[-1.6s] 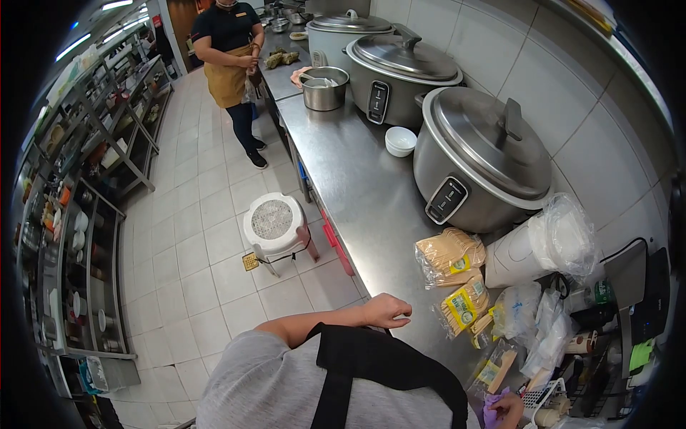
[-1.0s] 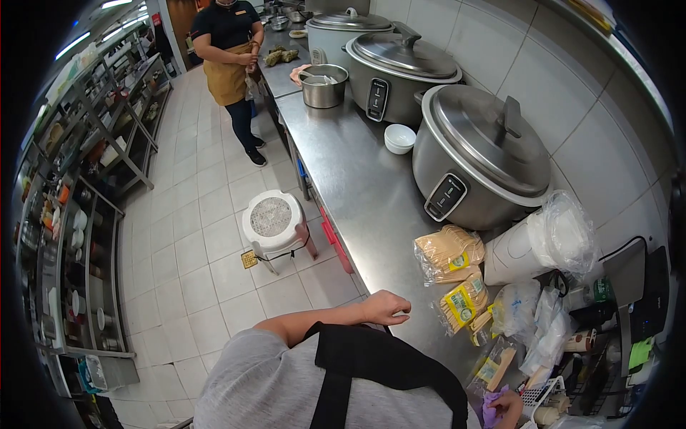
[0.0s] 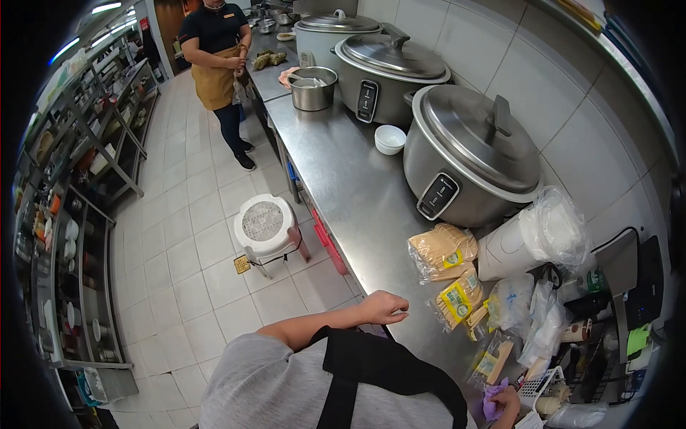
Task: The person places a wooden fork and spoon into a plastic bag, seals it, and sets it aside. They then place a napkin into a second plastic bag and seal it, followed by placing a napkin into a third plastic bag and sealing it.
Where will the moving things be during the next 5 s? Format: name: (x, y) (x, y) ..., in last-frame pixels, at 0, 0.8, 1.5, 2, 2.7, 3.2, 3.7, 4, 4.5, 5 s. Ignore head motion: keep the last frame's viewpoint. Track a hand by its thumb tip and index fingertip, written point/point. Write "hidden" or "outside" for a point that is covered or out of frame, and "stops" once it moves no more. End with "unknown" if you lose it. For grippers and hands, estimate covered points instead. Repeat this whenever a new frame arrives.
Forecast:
left hand: (405, 316)/(400, 310) (397, 318)/(394, 311) (400, 315)/(397, 308) (401, 313)/(398, 306) (389, 325)/(393, 314) (236, 330)/(232, 325) (290, 336)/(288, 330) (324, 329)/(322, 322) (321, 319)/(318, 314) (314, 314)/(312, 307)
right hand: (501, 393)/(499, 388) (505, 343)/(501, 340) (501, 394)/(496, 388) (488, 397)/(489, 394) (490, 395)/(498, 388) (494, 386)/(497, 389) (515, 383)/(516, 383) (501, 392)/(512, 388) (496, 397)/(502, 397) (495, 365)/(506, 361)

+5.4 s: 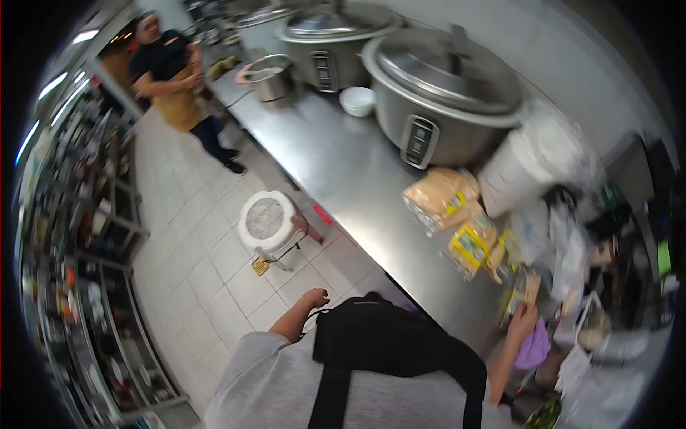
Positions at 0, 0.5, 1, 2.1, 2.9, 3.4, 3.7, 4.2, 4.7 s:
clear plastic bag: hidden hidden (539, 256) (543, 270) (465, 260) (438, 250) (437, 288) (402, 279) (423, 305)
left hand: (329, 300)/(326, 295) (391, 303)/(387, 299) (440, 286)/(439, 283) (453, 286)/(454, 284) (450, 238)/(452, 237) (424, 244)/(426, 238) (438, 277)/(438, 272) (349, 257)/(351, 248) (399, 258)/(383, 234)
right hand: (521, 306)/(525, 302) (524, 316)/(526, 314) (540, 276)/(540, 279) (561, 288)/(563, 289) (572, 260)/(571, 260) (561, 251)/(574, 249) (452, 260)/(450, 241) (412, 242)/(419, 241) (393, 272)/(411, 271)

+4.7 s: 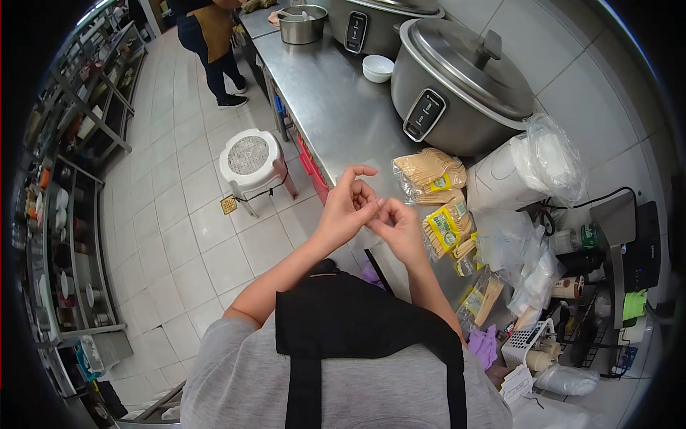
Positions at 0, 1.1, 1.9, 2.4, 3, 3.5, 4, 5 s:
clear plastic bag: (391, 257) (383, 223) (492, 268) (500, 322) (507, 203) (528, 201) (514, 194) (364, 95)
left hand: (380, 201)/(371, 173) (325, 171)/(354, 152) (482, 231)/(512, 249) (489, 286)/(508, 311) (457, 154)/(503, 146) (482, 168)/(525, 167) (476, 159)/(516, 152) (353, 148)/(389, 125)
right hand: (369, 216)/(387, 221) (408, 181)/(406, 168) (500, 280)/(513, 280) (492, 352)/(502, 350) (529, 390)/(521, 362) outside outside (540, 250)/(541, 250)

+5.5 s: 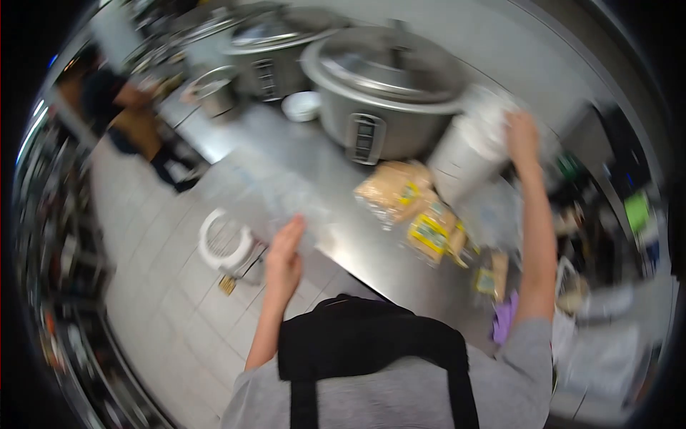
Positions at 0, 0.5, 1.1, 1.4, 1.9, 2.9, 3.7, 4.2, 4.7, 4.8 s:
clear plastic bag: (268, 198) (273, 201) (295, 206) (317, 202) (318, 204) hidden (291, 214) (277, 226) (272, 229) (271, 230)
left hand: (290, 255)/(304, 221) (289, 252)/(300, 217) (296, 245)/(307, 210) (304, 239)/(319, 204) (301, 240)/(318, 205) unknown
right hand: (510, 125)/(509, 113) (508, 122)/(506, 108) (505, 126)/(506, 118) (510, 124)/(509, 113) (506, 123)/(504, 114) (503, 122)/(503, 113) (501, 119)/(502, 107) (501, 116)/(503, 104) stops

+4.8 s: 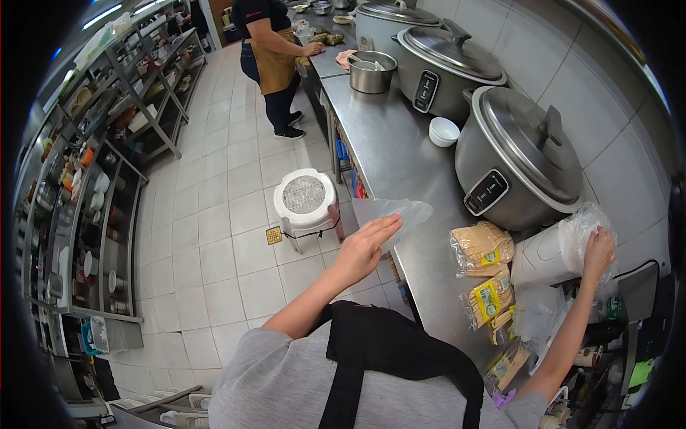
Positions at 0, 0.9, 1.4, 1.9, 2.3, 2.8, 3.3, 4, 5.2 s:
clear plastic bag: (390, 219) (379, 219) (363, 215) (344, 212) (350, 213) (342, 214) (321, 225) (287, 233) (315, 213)
white folded napkin: hidden hidden hidden (600, 232) (593, 263) (433, 254) (427, 243) (401, 228) (378, 250)
right hand: (595, 233)/(599, 230) (596, 234)/(598, 232) (595, 235)/(597, 235) (611, 235)/(613, 232) (604, 275)/(613, 265) (445, 268)/(446, 252) (432, 261)/(436, 234) (406, 249)/(410, 219) (388, 267)/(382, 244)

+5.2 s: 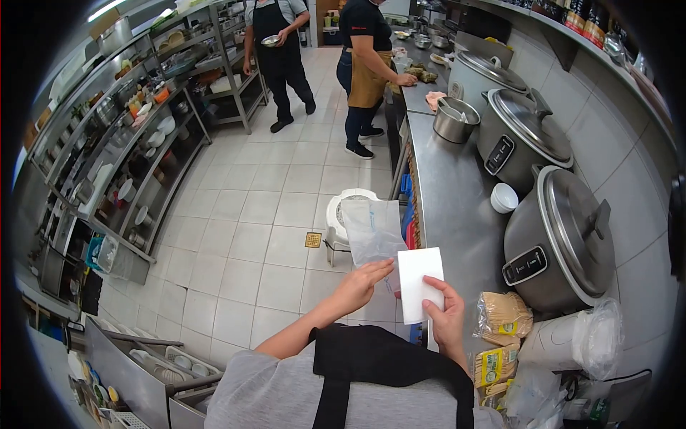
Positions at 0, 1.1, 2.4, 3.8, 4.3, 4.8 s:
clear plastic bag: (374, 233) (377, 225) (425, 246) (423, 256) (417, 248) (431, 258)
white folded napkin: (420, 284) (402, 281) (414, 234) (398, 244) (397, 229) (413, 250)
left hand: (370, 281)/(392, 265) (370, 270)/(397, 250) (419, 323)/(447, 318) (387, 229)/(398, 226) (397, 236)/(408, 233) (408, 239)/(421, 239)
right hand: (423, 302)/(425, 280) (409, 295)/(411, 269) (428, 245)/(429, 232) (419, 265)/(419, 243) (420, 273)/(414, 256) (432, 282)/(427, 269)

